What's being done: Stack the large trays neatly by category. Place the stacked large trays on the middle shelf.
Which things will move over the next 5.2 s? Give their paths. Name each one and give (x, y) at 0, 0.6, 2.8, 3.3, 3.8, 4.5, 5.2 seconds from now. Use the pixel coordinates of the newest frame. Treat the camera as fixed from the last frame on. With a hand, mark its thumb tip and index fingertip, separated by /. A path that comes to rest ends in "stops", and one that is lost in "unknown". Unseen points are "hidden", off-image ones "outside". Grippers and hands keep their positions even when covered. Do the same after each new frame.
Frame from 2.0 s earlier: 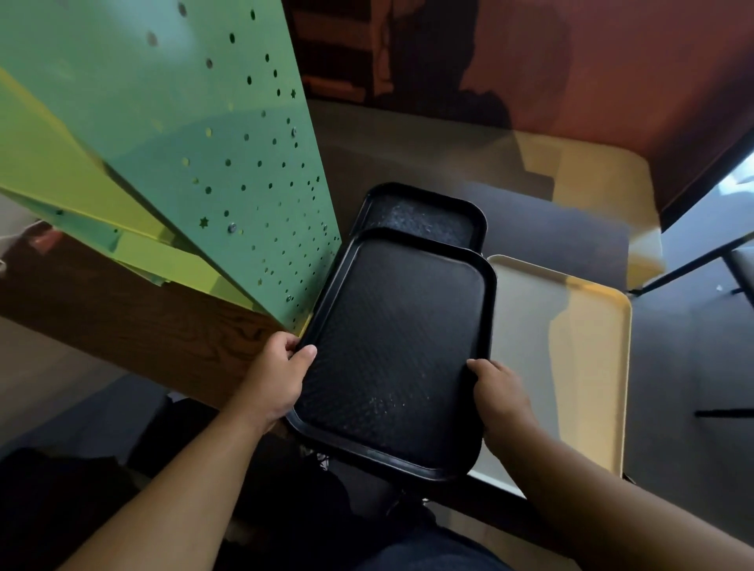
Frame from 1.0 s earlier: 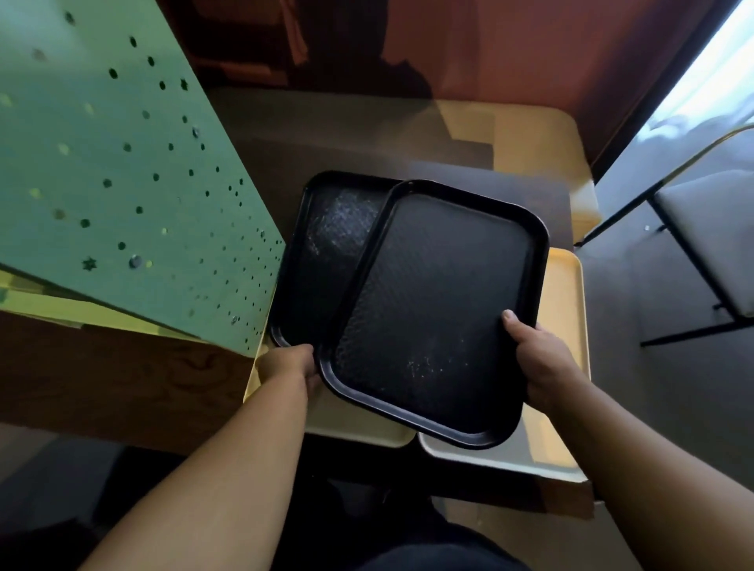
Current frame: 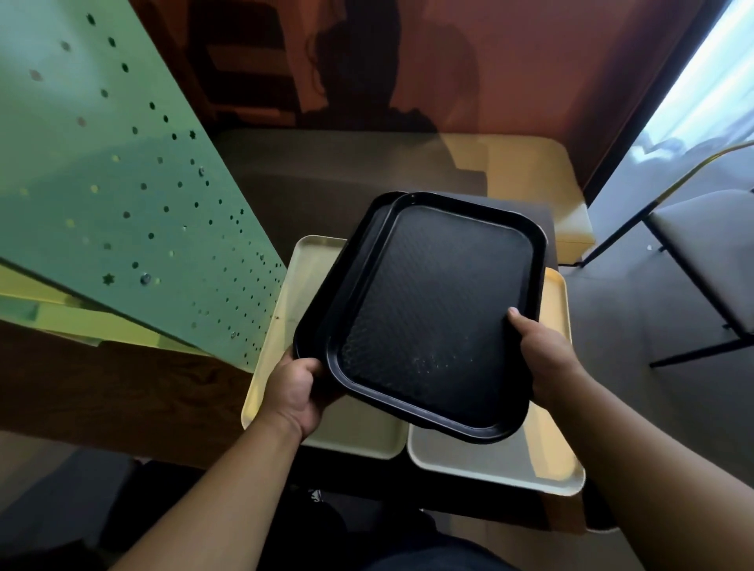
black plastic tray: (438, 312) (508, 291) hidden hidden outside outside outside
black plastic tray stack: (342, 294) (445, 297) hidden outside outside outside outside
left hand: (327, 372)/(329, 332) (402, 302)/(421, 314) unknown
right hand: (507, 311)/(499, 319) (587, 309)/(564, 312) unknown

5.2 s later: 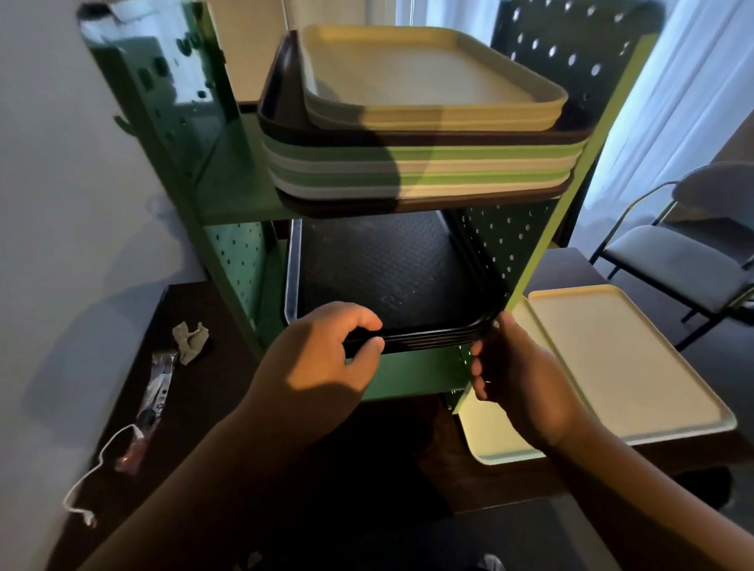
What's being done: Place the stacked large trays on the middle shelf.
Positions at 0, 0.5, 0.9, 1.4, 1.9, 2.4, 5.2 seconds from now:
large beige tray: (624, 363) (624, 363) (624, 363) (633, 357) (608, 325) (515, 371) hidden
left hand: (381, 335)/(382, 320) (630, 341)/(630, 321) (637, 347)/(619, 328) (607, 390)/(584, 382) (567, 362)/(568, 359) (493, 426)/(474, 420) unknown
right hand: (499, 313)/(474, 353) (646, 304)/(611, 329) (680, 329)/(673, 334) (697, 373)/(700, 380) (676, 335)/(669, 351) (582, 380)/(578, 383) unknown

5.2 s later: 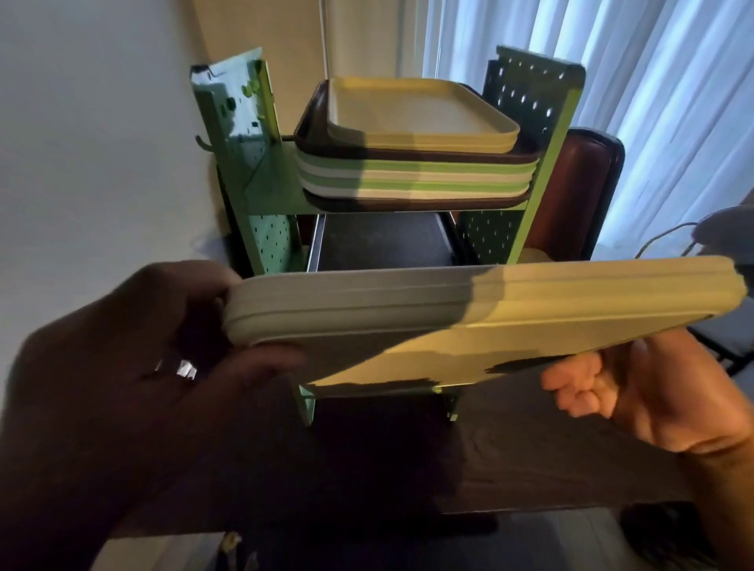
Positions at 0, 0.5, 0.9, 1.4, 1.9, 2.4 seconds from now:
large beige tray: hidden hidden hidden (383, 414) (386, 389) (383, 378)

